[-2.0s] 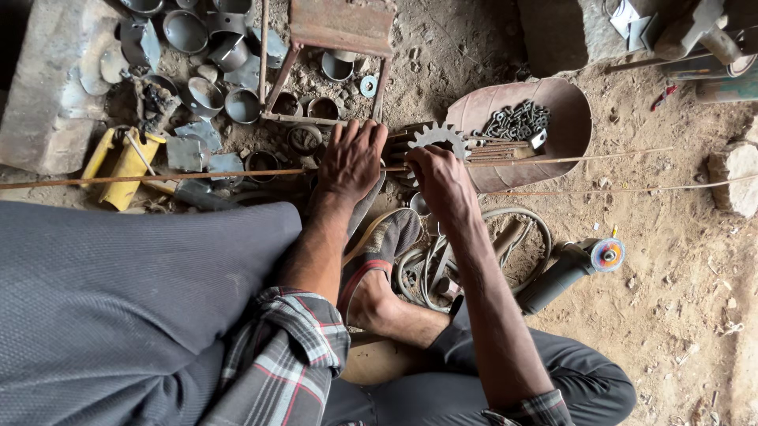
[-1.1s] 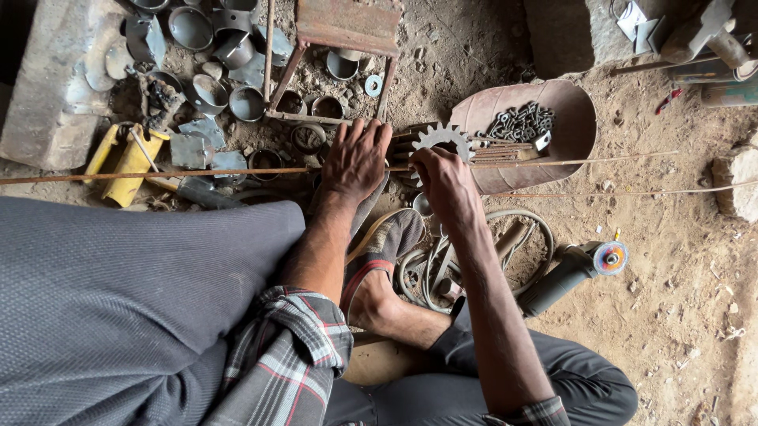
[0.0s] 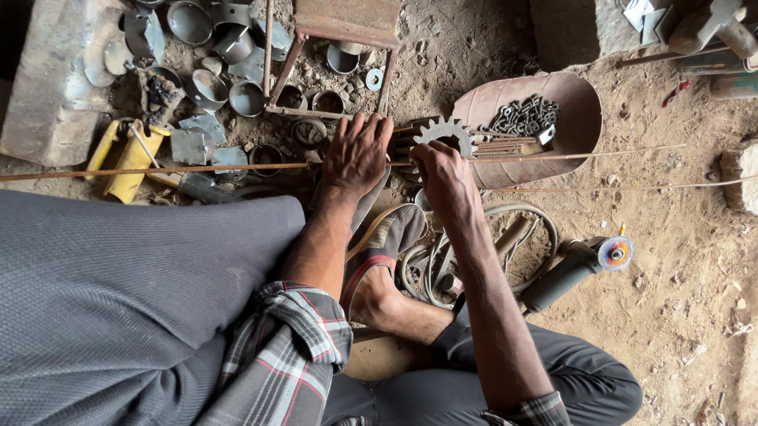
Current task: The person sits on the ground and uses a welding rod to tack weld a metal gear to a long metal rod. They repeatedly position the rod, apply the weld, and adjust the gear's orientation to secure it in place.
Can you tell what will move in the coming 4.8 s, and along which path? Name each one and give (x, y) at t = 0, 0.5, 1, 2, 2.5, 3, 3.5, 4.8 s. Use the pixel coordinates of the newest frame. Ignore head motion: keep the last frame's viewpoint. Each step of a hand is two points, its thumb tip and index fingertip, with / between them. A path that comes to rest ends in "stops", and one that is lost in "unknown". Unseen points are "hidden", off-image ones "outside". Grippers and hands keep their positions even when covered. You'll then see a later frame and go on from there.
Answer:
right hand: (413, 155)/(414, 155) (413, 159)/(414, 157) (417, 166)/(415, 162) (412, 168)/(416, 177) (411, 170)/(415, 178) (411, 171)/(414, 179) (427, 164)/(432, 158) (420, 151)/(423, 152)

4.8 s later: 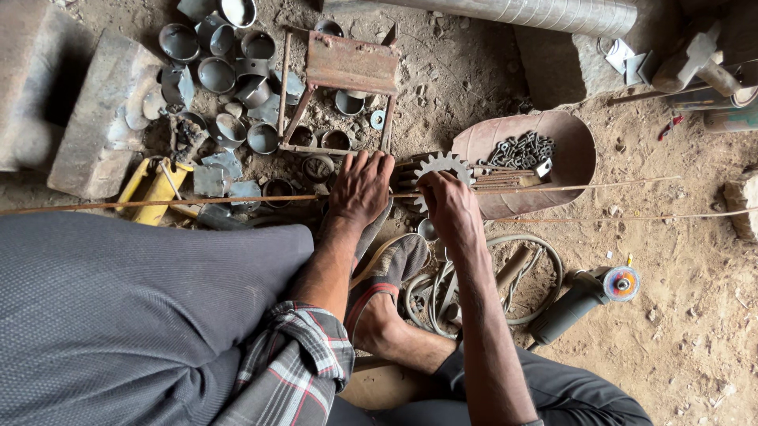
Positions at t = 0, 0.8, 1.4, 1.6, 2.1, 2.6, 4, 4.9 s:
long thin rusty metal rod: (399, 195) (399, 196) (397, 196) (396, 195) (395, 191) (398, 195) (379, 184) (376, 185)
left hand: (380, 167)/(383, 165) (378, 165)/(383, 166) (379, 165)/(382, 164) (378, 168)/(379, 162) (375, 164)/(375, 158) (377, 168)/(372, 166) (345, 189)/(351, 176) (342, 185)/(346, 175)
right hand: (421, 186)/(424, 186) (413, 186)/(419, 183) (413, 195)/(412, 190) (449, 198)/(451, 197) (449, 264)/(448, 259) (444, 265)/(444, 266) (432, 279)/(430, 274) (420, 287)/(419, 283)

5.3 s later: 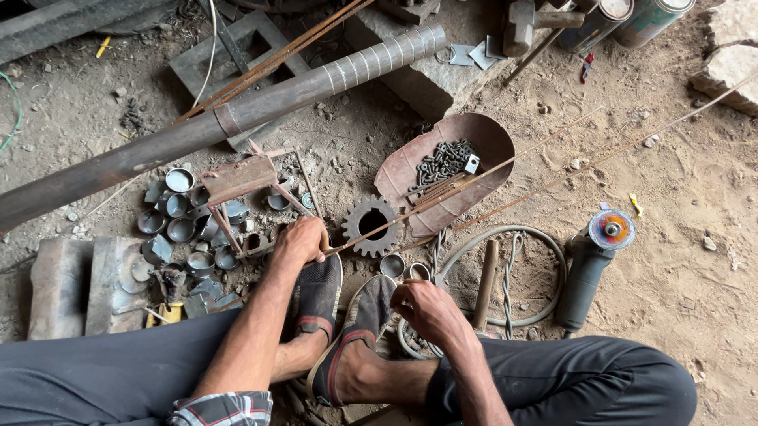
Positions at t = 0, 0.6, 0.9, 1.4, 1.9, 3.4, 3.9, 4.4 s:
left hand: (324, 256)/(324, 250) (324, 260)/(325, 250) (323, 259)/(325, 249) (323, 258)/(325, 248) (323, 260)/(325, 250) (330, 221)/(328, 229) (332, 223)/(332, 231) (336, 229)/(338, 238)

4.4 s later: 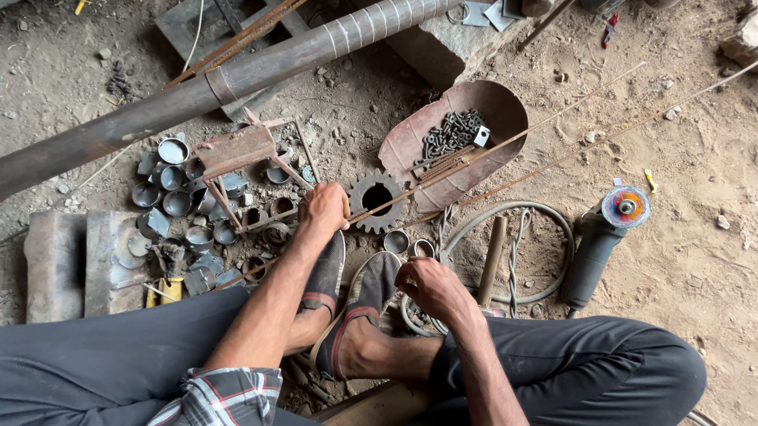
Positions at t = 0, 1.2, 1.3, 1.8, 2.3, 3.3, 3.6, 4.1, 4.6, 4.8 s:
left hand: (338, 203)/(341, 212) (346, 225)/(343, 218) (347, 224)/(343, 219) (346, 216)/(344, 214) (347, 225)/(345, 217) stops

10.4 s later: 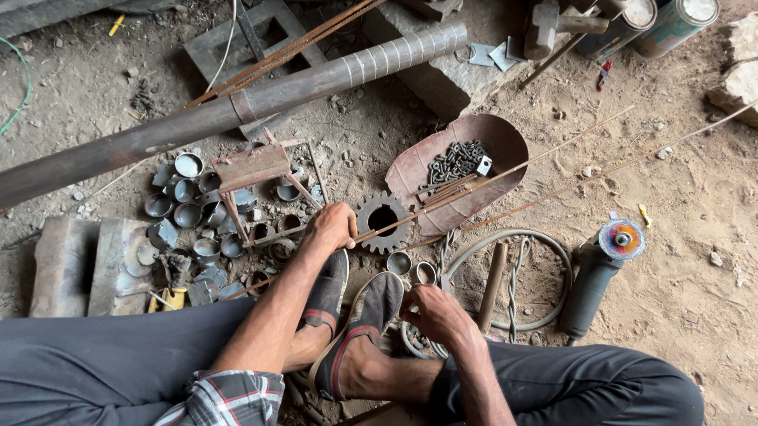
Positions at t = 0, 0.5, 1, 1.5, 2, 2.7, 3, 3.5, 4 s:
long thin rusty metal rod: (370, 234) (372, 233) (373, 234) (372, 235) (371, 234) (370, 235) (372, 236) (380, 236) (394, 230)
left hand: (354, 244)/(351, 237) (356, 244)/(354, 234) (355, 245)/(356, 233) (355, 248)/(355, 235) (356, 249)/(355, 238) (354, 247)/(352, 236) (354, 248)/(350, 239) (368, 242)/(366, 226) (381, 236)/(384, 228)

